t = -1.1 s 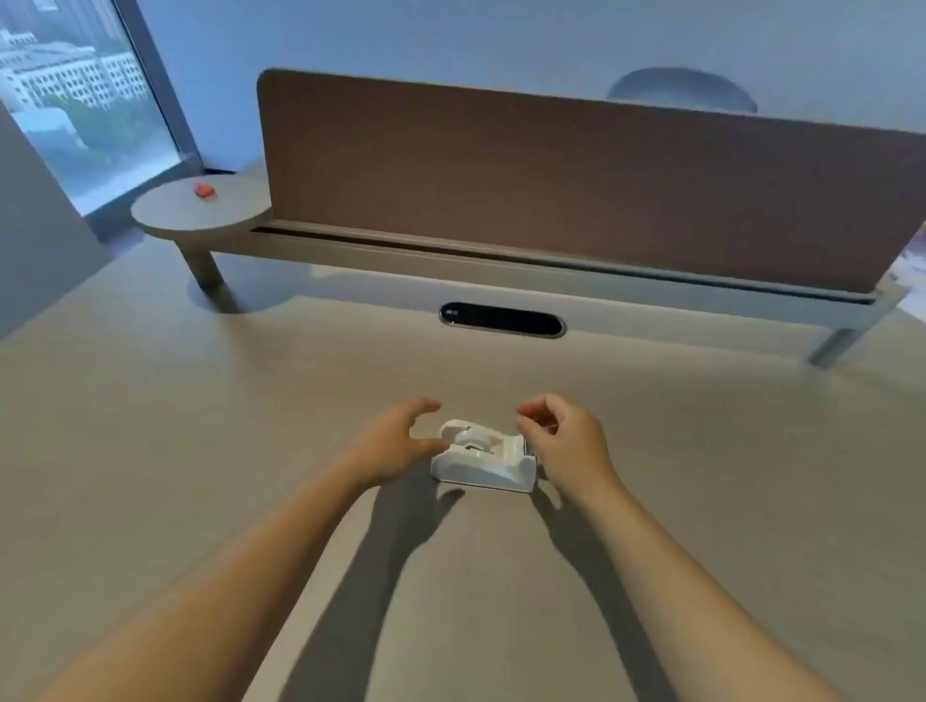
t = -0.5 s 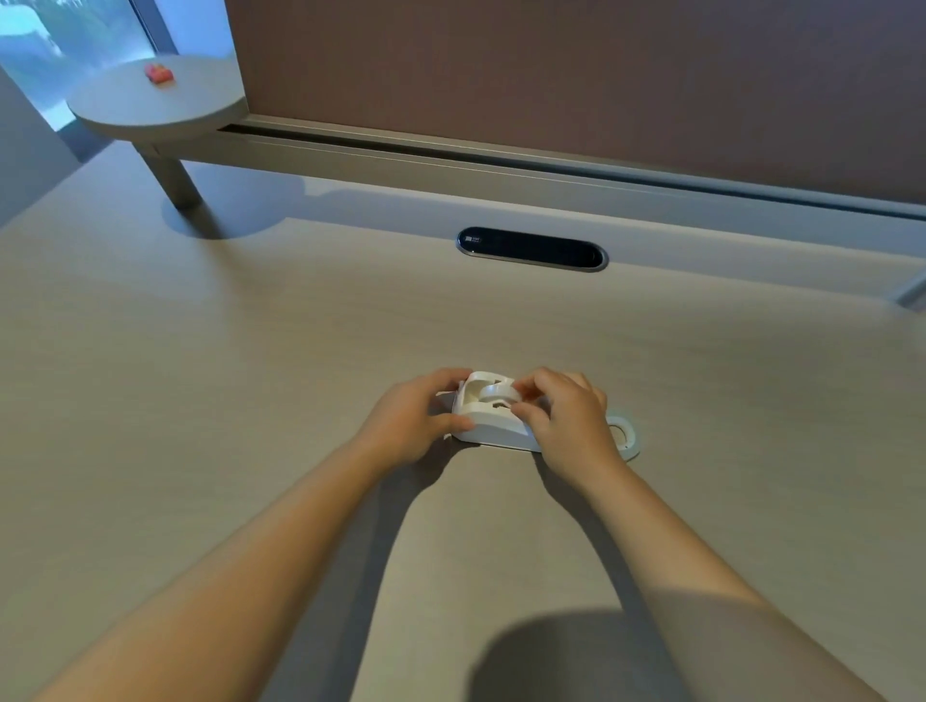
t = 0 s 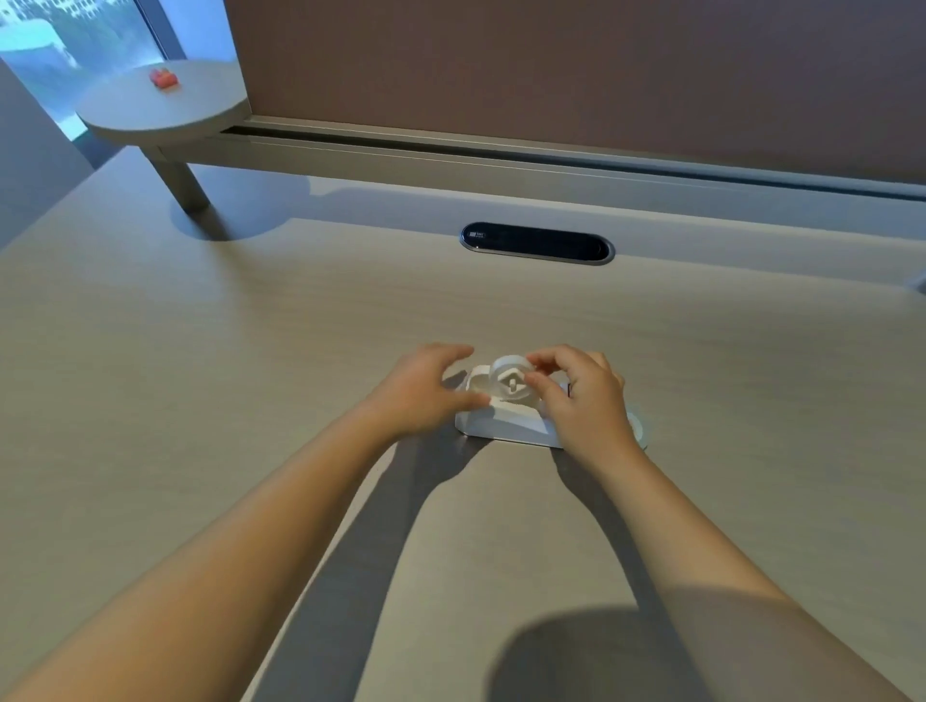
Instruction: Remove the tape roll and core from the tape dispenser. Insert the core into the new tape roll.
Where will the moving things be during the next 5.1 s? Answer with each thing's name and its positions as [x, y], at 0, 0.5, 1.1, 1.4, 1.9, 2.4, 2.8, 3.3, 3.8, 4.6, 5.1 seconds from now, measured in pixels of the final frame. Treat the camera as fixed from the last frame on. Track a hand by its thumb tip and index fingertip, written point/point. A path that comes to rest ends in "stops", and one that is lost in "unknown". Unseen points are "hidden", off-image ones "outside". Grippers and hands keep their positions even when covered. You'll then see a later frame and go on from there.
thin white used tape roll: [511, 376] [539, 386] [515, 526] [508, 571] [532, 513] [533, 523] stops
white square plastic core: [512, 381] [541, 390] [533, 507] [535, 549] [639, 503] [726, 505] [739, 510] [608, 516] [586, 504] [579, 528] [577, 526]
translucent new tape roll: [637, 430] [637, 430] [637, 430] [637, 430] [637, 430] [635, 439] [650, 436] [580, 498] [569, 497] [579, 508] [575, 507]
left hand: [487, 388]/[477, 343] [534, 369]/[537, 388] [524, 463]/[523, 503] [522, 492]/[529, 527] [522, 459]/[517, 458] [620, 446]/[628, 411] [647, 442]/[645, 452] [564, 474]/[593, 490] [557, 467]/[573, 495] [579, 493]/[591, 501] [577, 491]/[583, 499]
right hand: [525, 364]/[518, 362] [534, 397]/[536, 372] [523, 486]/[532, 459] [523, 531]/[537, 500] [638, 481]/[636, 461] [717, 494]/[721, 472] [740, 493]/[736, 475] [607, 504]/[608, 482] [582, 492]/[587, 466] [581, 495]/[590, 510] [575, 493]/[588, 518]

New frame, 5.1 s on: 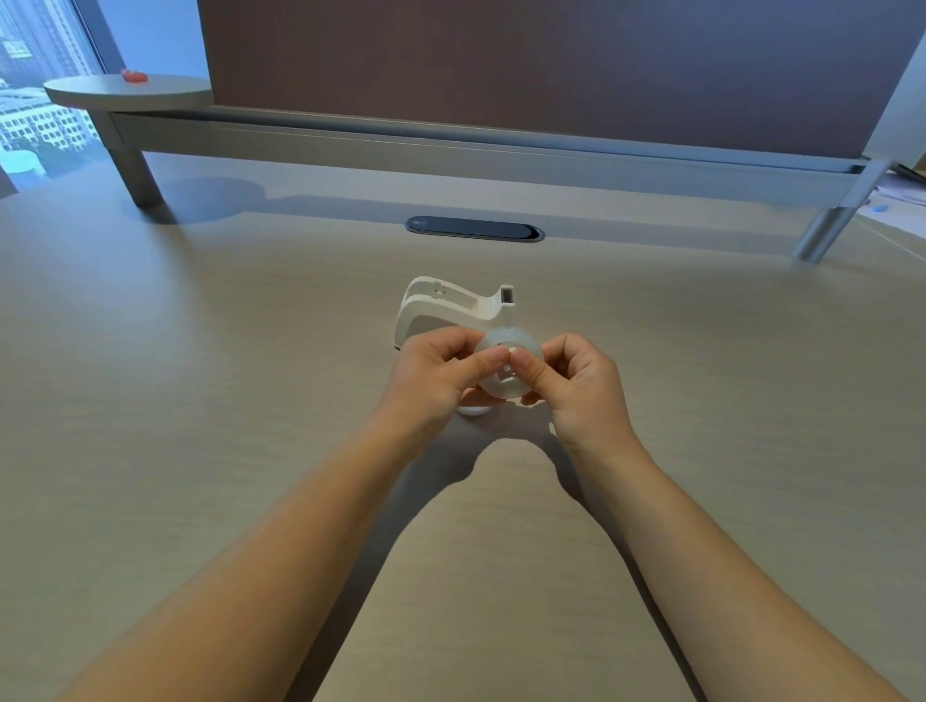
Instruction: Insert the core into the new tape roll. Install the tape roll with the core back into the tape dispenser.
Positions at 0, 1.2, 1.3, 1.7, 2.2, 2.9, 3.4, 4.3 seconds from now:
white square plastic core: [508, 363] [477, 347] [468, 342] [462, 327] [431, 268] [442, 297] stops
translucent new tape roll: [508, 360] [473, 330] [468, 328] [459, 320] [429, 263] [445, 289] stops
left hand: [509, 345]/[514, 352] [485, 315]/[495, 325] [468, 311]/[483, 318] [455, 308]/[456, 292] [425, 248]/[428, 238] [439, 276]/[441, 265] [432, 276]/[442, 280] [424, 302]/[419, 278]
right hand: [506, 345]/[521, 364] [474, 341]/[471, 323] [467, 345]/[463, 324] [467, 319]/[474, 308] [449, 314]/[472, 269] [448, 316]/[465, 286] [448, 316]/[465, 286] [445, 264]/[448, 271]

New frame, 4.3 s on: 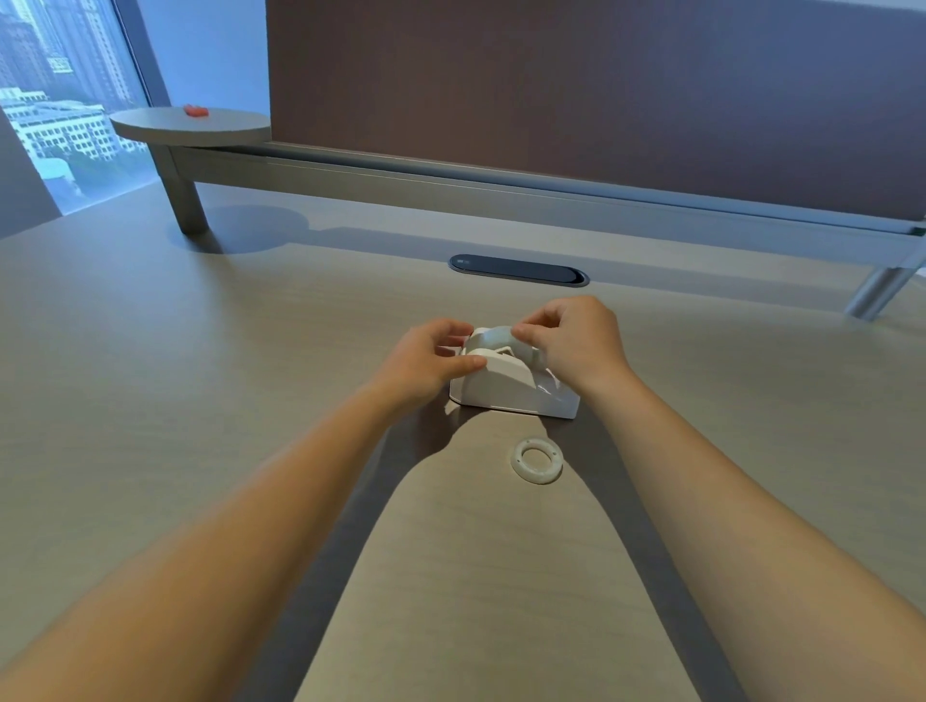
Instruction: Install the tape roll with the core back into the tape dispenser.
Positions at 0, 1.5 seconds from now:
right hand: [511, 318]/[511, 324] [569, 345]/[590, 350]

